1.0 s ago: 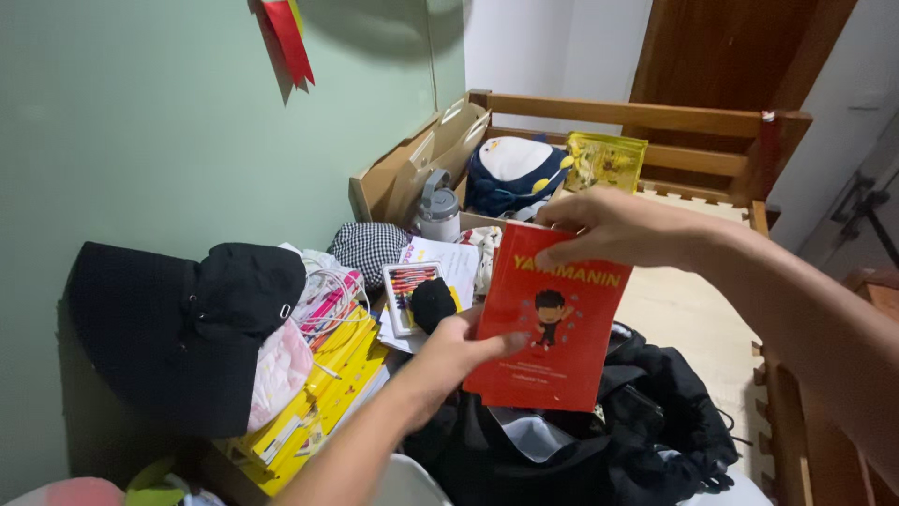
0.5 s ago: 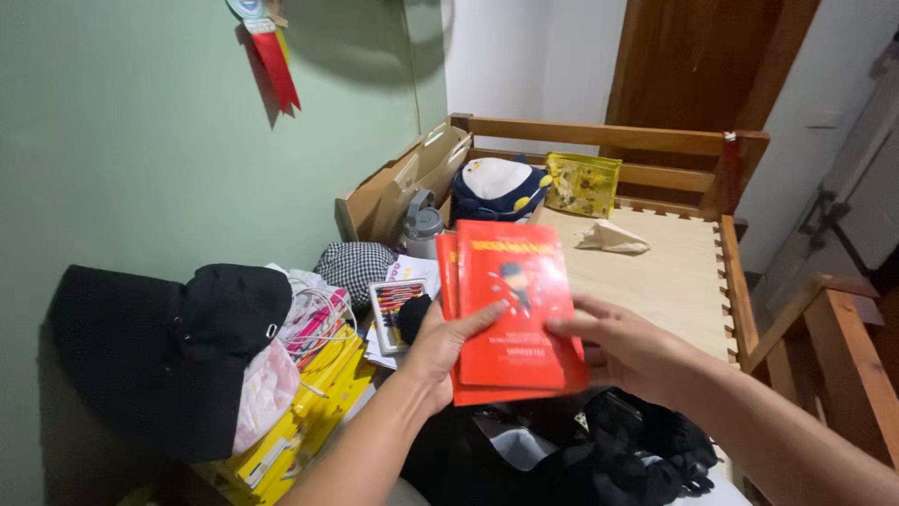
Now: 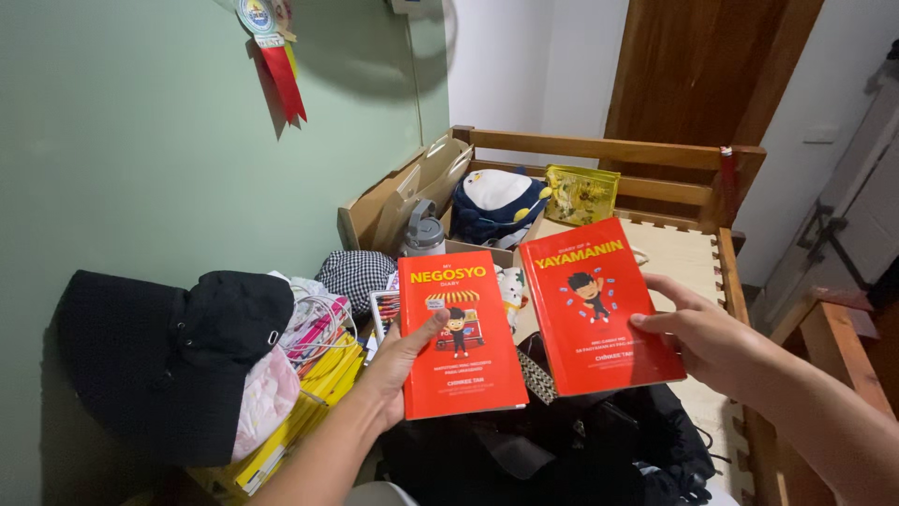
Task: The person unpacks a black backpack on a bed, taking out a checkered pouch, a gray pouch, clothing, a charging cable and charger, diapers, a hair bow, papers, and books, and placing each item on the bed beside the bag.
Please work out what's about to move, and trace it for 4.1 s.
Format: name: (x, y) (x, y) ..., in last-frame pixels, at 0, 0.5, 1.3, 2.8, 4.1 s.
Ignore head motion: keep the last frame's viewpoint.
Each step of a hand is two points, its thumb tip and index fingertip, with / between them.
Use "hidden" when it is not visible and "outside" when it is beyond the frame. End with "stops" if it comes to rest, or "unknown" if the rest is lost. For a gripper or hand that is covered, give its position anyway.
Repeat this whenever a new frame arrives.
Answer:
red Yayamanin book: (598, 306) (515, 374) (474, 301) (391, 294) (391, 294)
red Negosyo book: (458, 333) (459, 376) hidden hidden hidden
black backpack: (562, 443) (562, 443) (562, 443) (562, 443) (600, 341)
small black fabric bundle: (421, 328) (421, 328) (425, 313) (429, 287) hidden
left hand: (447, 312)/(442, 302) (497, 361)/(484, 339) (427, 325)/(399, 298) (438, 303)/(406, 261) (475, 297)/(474, 300)
right hand: (627, 313)/(629, 281) (546, 380)/(544, 354) (509, 308)/(500, 312) (457, 281)/(449, 282) (633, 229)/(645, 219)

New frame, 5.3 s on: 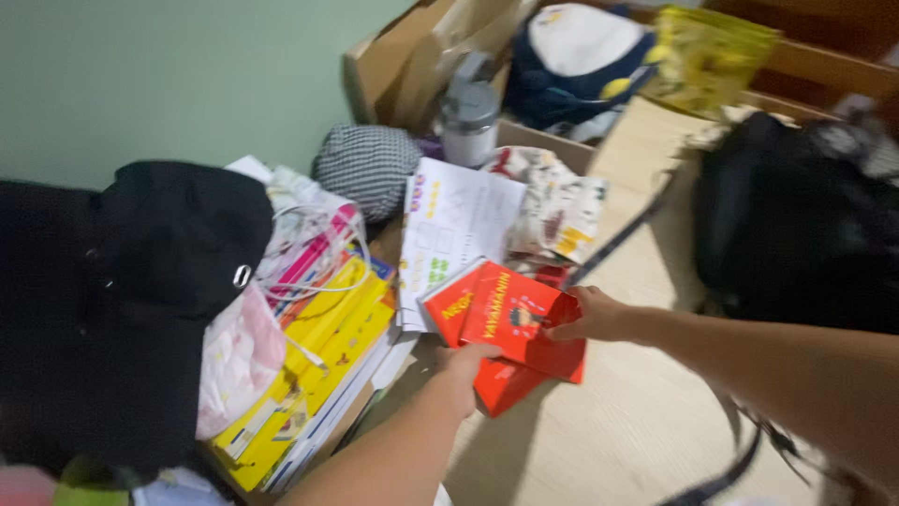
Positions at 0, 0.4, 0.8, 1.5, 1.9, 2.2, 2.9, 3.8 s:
red Yayamanin book: (525, 322) (524, 354) (475, 258) (478, 260) (522, 226) (516, 214) (510, 228) (510, 228)
red Negosyo book: (475, 330) (494, 282) (466, 176) (494, 168) (538, 156) (540, 153) (543, 174) (543, 174)
white printed papers: (457, 232) (457, 232) (475, 320) (546, 216) (587, 181) (579, 200) (585, 229) (585, 229)
box of crayons: (447, 287) (467, 267) hidden hidden hidden hidden hidden hidden
left hand: (498, 351)/(487, 343) (475, 311)/(455, 306) (437, 194)/(422, 209) (486, 191)/(457, 179) (525, 165)/(493, 141) (499, 186)/(493, 169) (274, 334)/(377, 251) (35, 435)/(190, 341)
right hand: (553, 339)/(555, 306) (514, 313)/(522, 326) (477, 217)/(515, 233) (510, 222)/(535, 217) (548, 153)/(591, 150) (548, 166)/(596, 167) (605, 271)/(515, 249) (652, 246)/(511, 256)

